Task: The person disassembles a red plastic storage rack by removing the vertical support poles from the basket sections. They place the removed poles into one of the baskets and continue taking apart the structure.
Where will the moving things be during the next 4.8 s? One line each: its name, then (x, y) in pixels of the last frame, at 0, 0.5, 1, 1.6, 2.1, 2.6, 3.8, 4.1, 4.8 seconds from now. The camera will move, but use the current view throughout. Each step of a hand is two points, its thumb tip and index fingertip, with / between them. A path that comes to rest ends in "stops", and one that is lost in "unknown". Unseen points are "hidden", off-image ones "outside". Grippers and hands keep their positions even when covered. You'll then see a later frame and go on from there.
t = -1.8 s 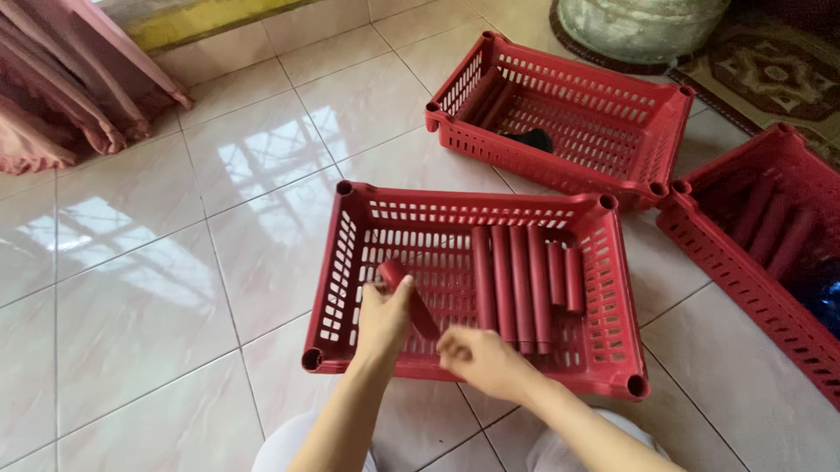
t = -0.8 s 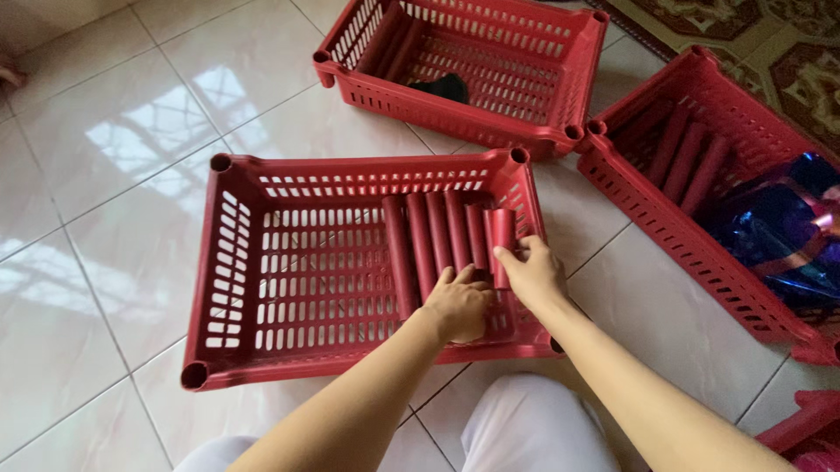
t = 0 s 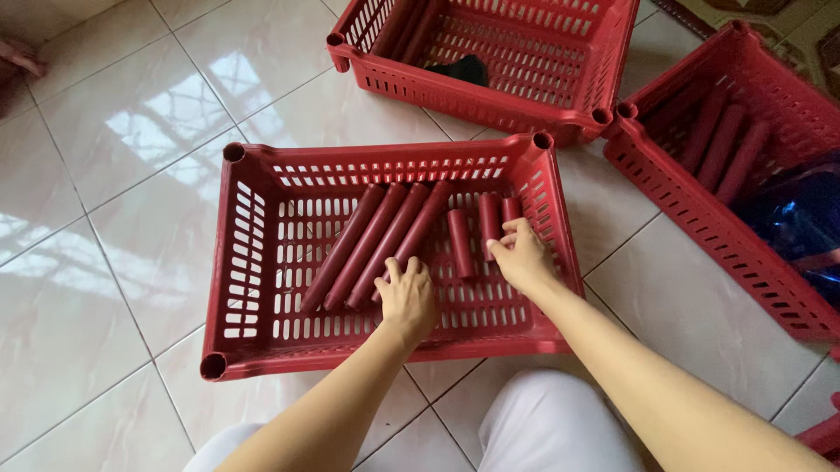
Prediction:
red plastic basket: (388, 257) (388, 257) (390, 275) (413, 331) (400, 389) (418, 382) (448, 290) (441, 270) (441, 270)
short red plastic pole: (490, 226) (492, 224) (524, 230) stops
short red plastic pole: (461, 243) (471, 245) (512, 258) stops
short red plastic pole: hidden hidden hidden (229, 234) (240, 235) (262, 233) (348, 253) (365, 257) (543, 238)
long red plastic pole: (343, 248) (283, 269) (455, 264) stops
long red plastic pole: (365, 246) (304, 268) (482, 266) stops
long red plastic pole: (387, 245) (326, 263) (504, 268) stops
long red plastic pole: (417, 232) (345, 252) (548, 272) stops
left hand: (424, 307)/(418, 277) (394, 315)/(372, 288) (245, 275)/(223, 265) (294, 308)/(281, 283) (189, 239)/(221, 236) (208, 215)/(256, 225) (278, 249)/(266, 250) (386, 232)/(379, 260) (505, 258)/(495, 261)
right hand: (490, 242)/(508, 227) (489, 260)/(500, 245) (452, 276)/(461, 258) (272, 264)/(310, 262) (266, 316)/(290, 310) (266, 323)/(303, 321) (371, 303)/(368, 294) (389, 281)/(389, 263) (545, 244)/(562, 239)

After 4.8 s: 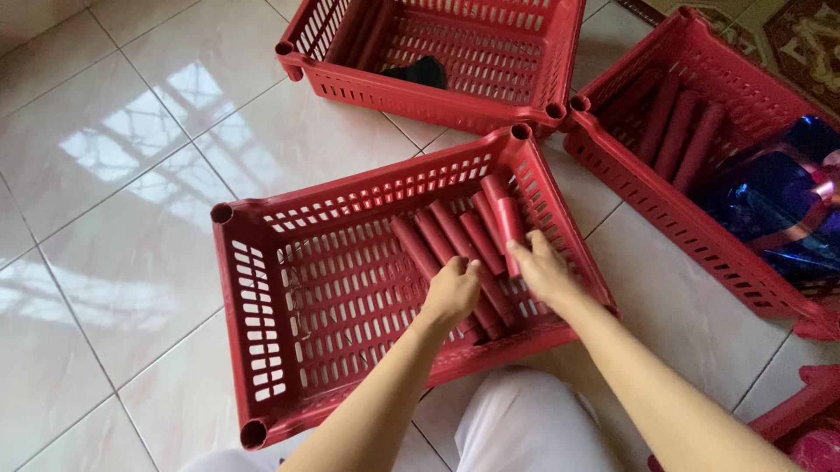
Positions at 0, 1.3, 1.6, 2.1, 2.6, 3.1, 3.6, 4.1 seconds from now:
red plastic basket: (400, 279) (400, 279) (400, 279) (400, 279) (400, 279) (418, 277) (389, 260) (368, 252)
short red plastic pole: (479, 259) (479, 259) (479, 259) (482, 229) (465, 245) stops
short red plastic pole: (509, 236) (481, 241) (423, 271) (468, 249) (337, 293) stops
long red plastic pole: (423, 260) (423, 260) (369, 276) (362, 271) (348, 277) (229, 292) stops
long red plastic pole: (442, 246) (442, 246) (391, 276) (383, 267) (371, 286) (251, 294) stops
long red plastic pole: (469, 256) (469, 256) (396, 242) (402, 263) (385, 278) stops
long red plastic pole: (495, 191) (355, 268) (347, 267) (342, 269) (321, 264) (200, 300) stops
left hand: (474, 259)/(465, 262) (397, 314)/(348, 296) (417, 293)/(344, 289) (432, 305)/(353, 277) (383, 302)/(315, 272) (264, 355)/(227, 350) (234, 358)/(226, 346) (206, 362)/(199, 348)
right hand: (513, 242)/(529, 235) (482, 257)/(491, 262) (436, 279)/(426, 283) (464, 275)/(487, 263) (495, 238)/(517, 263) (577, 266)/(600, 257) (568, 269)/(576, 268) (550, 263)/(560, 260)

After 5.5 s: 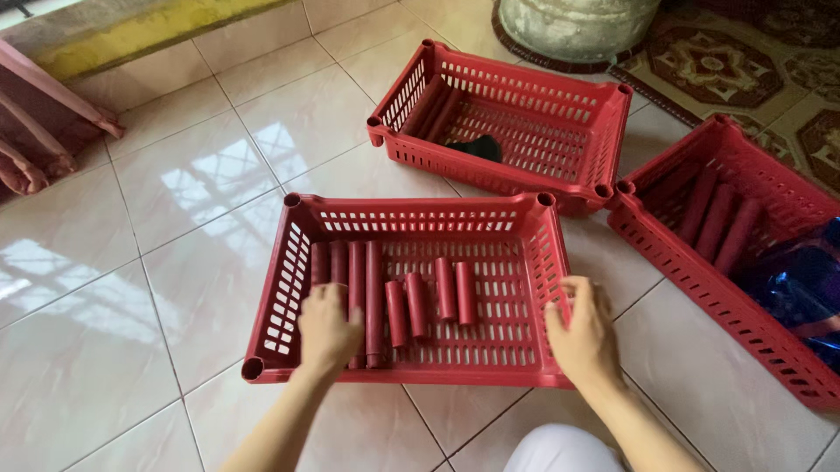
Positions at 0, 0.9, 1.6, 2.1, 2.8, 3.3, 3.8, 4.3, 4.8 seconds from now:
red plastic basket: (413, 288) (420, 286) (420, 241) (422, 232) (410, 230) (427, 242) (437, 255) (424, 281) (420, 279)
short red plastic pole: (465, 292) (510, 253) (762, 235) (697, 240) (681, 234) (688, 240) (623, 300) (587, 384) (587, 384)
left hand: (354, 308)/(339, 291) (520, 403)/(515, 369) (535, 239)/(509, 235) (509, 207)/(541, 108) (604, 210)/(534, 128) (610, 226)/(543, 133) (523, 296)/(485, 266) (474, 373)/(461, 355) (433, 297)/(413, 271)
right hand: (551, 304)/(566, 284) (508, 289)/(524, 271) (665, 236)/(666, 215) (588, 246)/(606, 220) (581, 235)/(589, 202) (591, 239)/(597, 209) (601, 303)/(605, 280) (567, 376)/(570, 353) (613, 361)/(602, 343)

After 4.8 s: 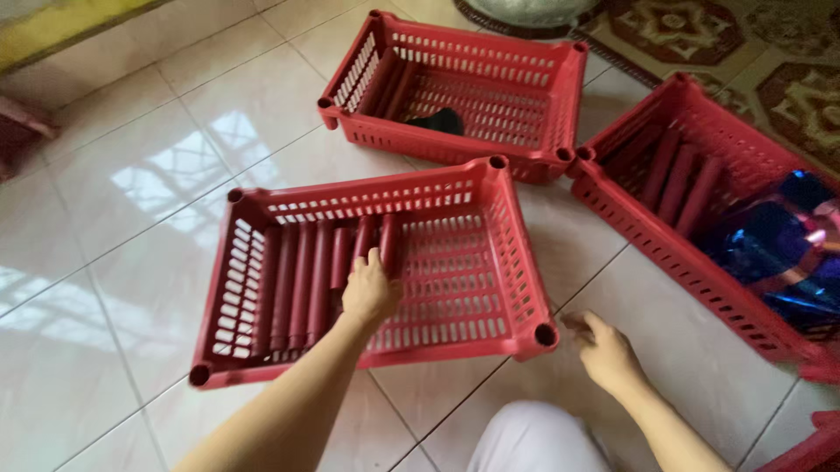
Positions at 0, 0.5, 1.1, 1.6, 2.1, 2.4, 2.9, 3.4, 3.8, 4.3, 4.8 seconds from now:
red plastic basket: (374, 269) (374, 269) (373, 267) (360, 269) (384, 247) (403, 287) (413, 304) (401, 285) (394, 264) (429, 280) (437, 280)
short red plastic pole: (388, 243) (386, 237) (542, 214) (639, 231) (582, 188) (530, 162) (525, 168) (538, 175) hidden hidden hidden
short red plastic pole: (362, 240) (362, 240) (362, 240) (362, 240) (362, 240) (362, 240) (362, 240) (362, 240) (362, 240) (404, 235) (415, 251)
left hand: (397, 284)/(376, 259) (405, 262)/(371, 260) (546, 257)/(509, 242) (526, 236)/(480, 187) (469, 178)/(451, 144) (454, 186)/(432, 97) (496, 195)/(493, 74) (514, 210)/(480, 128) (534, 204)/(502, 184) (401, 239)/(389, 235) (412, 279)/(393, 270)
right hand: (579, 333)/(568, 316) (563, 268)/(560, 255) (538, 220)/(542, 223) (625, 233)/(634, 229) (573, 208)/(592, 182) (522, 180)/(524, 148) (525, 187)/(521, 152) (538, 193)/(555, 153) (522, 264)/(527, 254) (565, 288)/(578, 262) (590, 269)/(600, 257)

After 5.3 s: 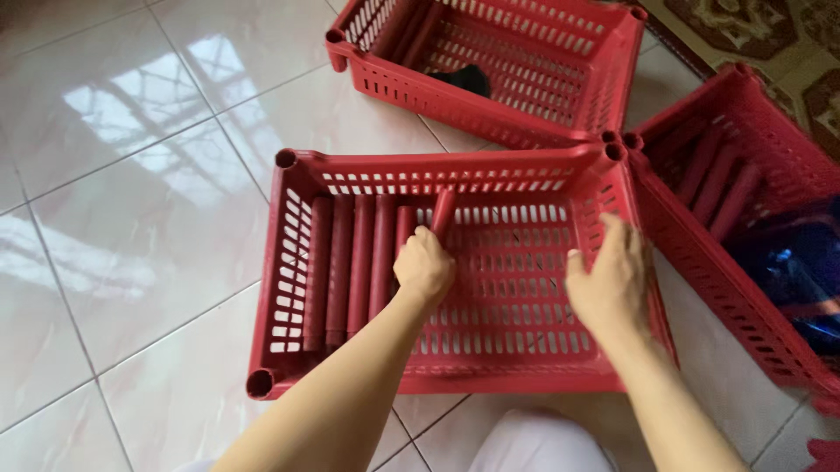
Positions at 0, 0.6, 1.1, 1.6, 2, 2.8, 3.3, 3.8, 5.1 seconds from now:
red plastic basket: (453, 273) (463, 280) (449, 306) (415, 352) (407, 366) (411, 367) (411, 340) (450, 269) (449, 260)
short red plastic pole: (441, 218) (158, 220) (82, 284) (175, 226) (159, 214) (59, 231) (161, 177) (209, 108) (209, 108)
short red plastic pole: (404, 227) (404, 227) (404, 227) (404, 227) (404, 227) (404, 227) (404, 227) (404, 227) (457, 285)
left hand: (438, 250)/(426, 241) (231, 226)/(208, 226) (216, 277)/(210, 257) (242, 234)/(247, 205) (242, 184)/(271, 174) (240, 155)/(274, 194) (243, 124)/(225, 136) (272, 237)/(304, 254) (397, 298)/(364, 244)
right hand: (577, 251)/(609, 215) (292, 333)/(320, 317) (249, 372)/(290, 325) (304, 425)/(347, 351) (300, 464)/(334, 337) outside/(343, 316) (264, 398)/(295, 283) (259, 306)/(284, 267) (480, 264)/(485, 255)

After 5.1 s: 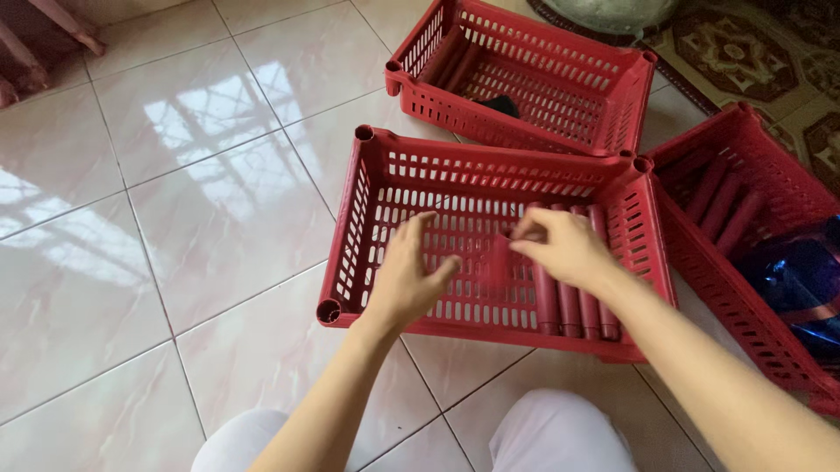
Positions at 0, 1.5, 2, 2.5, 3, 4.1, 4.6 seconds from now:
red plastic basket: (492, 243) (516, 237) (506, 223) (505, 223) (508, 228) (502, 206) (502, 213)
short red plastic pole: (500, 260) (283, 289) (316, 286) (323, 284) (336, 284) (304, 322) (304, 322)
left hand: (455, 261)/(430, 217) (317, 298)/(302, 270) (366, 295)/(348, 262) (413, 269)/(362, 266) (405, 263)/(362, 266) (303, 287)/(275, 271) (366, 344)/(328, 291)
right hand: (519, 246)/(523, 239) (436, 302)/(432, 284) (464, 297)/(463, 270) (467, 299)/(465, 272) (464, 305)/(462, 282) (455, 264)/(461, 247) (453, 280)/(457, 261)

